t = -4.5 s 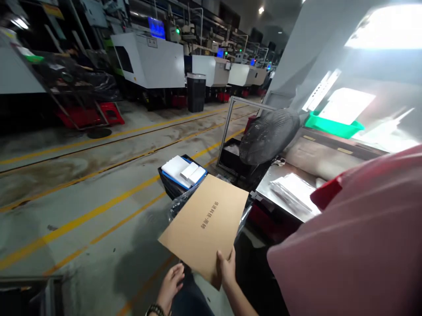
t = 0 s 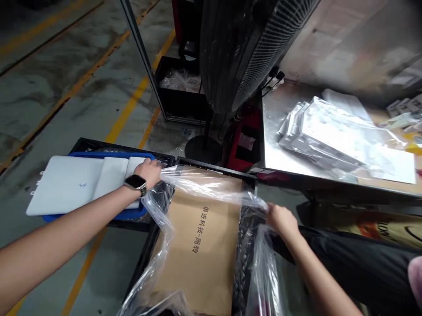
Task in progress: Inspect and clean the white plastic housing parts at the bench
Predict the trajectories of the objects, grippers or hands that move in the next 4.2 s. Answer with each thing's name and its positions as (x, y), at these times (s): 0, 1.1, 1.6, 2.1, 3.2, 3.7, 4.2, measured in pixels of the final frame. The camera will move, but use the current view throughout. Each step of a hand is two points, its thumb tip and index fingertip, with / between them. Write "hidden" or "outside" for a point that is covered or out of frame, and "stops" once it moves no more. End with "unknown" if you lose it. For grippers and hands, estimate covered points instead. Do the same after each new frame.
brown cardboard sheet with printed text: (200, 241) (200, 241) (200, 241) (201, 312) (199, 291) (195, 304) (195, 304)
clear plastic liner bag: (204, 193) (205, 221) (208, 262) outside outside outside outside
black plastic crate: (198, 246) (199, 243) (212, 281) (199, 308) stops
left hand: (161, 176)/(162, 169) outside/(150, 315) (138, 294)/(134, 287) (160, 309)/(132, 281) outside outside outside/(66, 297)
right hand: (269, 205)/(269, 205) (244, 228)/(247, 225) unknown

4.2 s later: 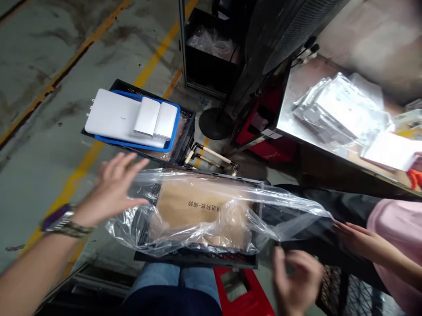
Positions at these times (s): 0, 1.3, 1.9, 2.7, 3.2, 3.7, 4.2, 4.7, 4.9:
left hand: (146, 195)/(143, 161) (196, 257)/(206, 253) (213, 195)/(207, 201) unknown

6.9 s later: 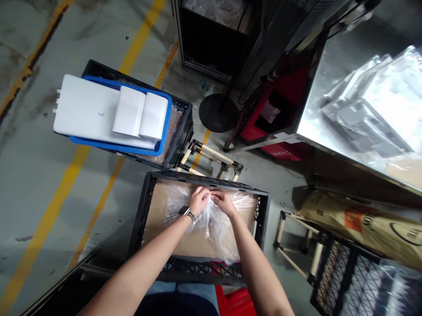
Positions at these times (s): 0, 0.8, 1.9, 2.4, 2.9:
clear plastic liner bag: (208, 215) (206, 216) (217, 229) stops
black plastic crate: (200, 230) (200, 230) (186, 263) (184, 260) (170, 253)
left hand: (210, 196)/(209, 195) (195, 230)/(194, 210) (174, 263)/(171, 244) (169, 236)/(168, 226) (164, 227)/(153, 210)
right hand: (208, 196)/(208, 195) (219, 216)/(222, 205) unknown

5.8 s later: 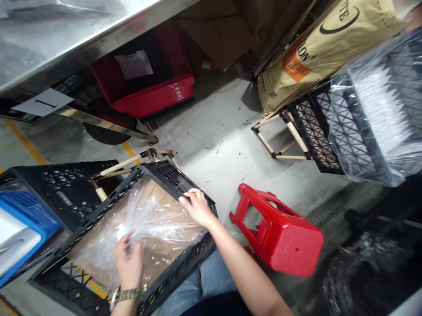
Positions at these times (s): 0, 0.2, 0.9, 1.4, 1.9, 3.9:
clear plastic liner bag: (135, 224) (127, 239) stops
black plastic crate: (132, 241) (129, 241) (128, 234) (118, 252) (153, 249) (54, 234)
left hand: (141, 237)/(139, 231) (175, 219)/(168, 212) (200, 202)/(194, 195) (201, 213)/(198, 199) (121, 252)/(125, 239) outside
right hand: (182, 198)/(184, 193) (184, 183)/(185, 182) (175, 175)/(178, 173) (176, 178)/(179, 174) (185, 172)/(188, 170) (55, 249)/(75, 242)

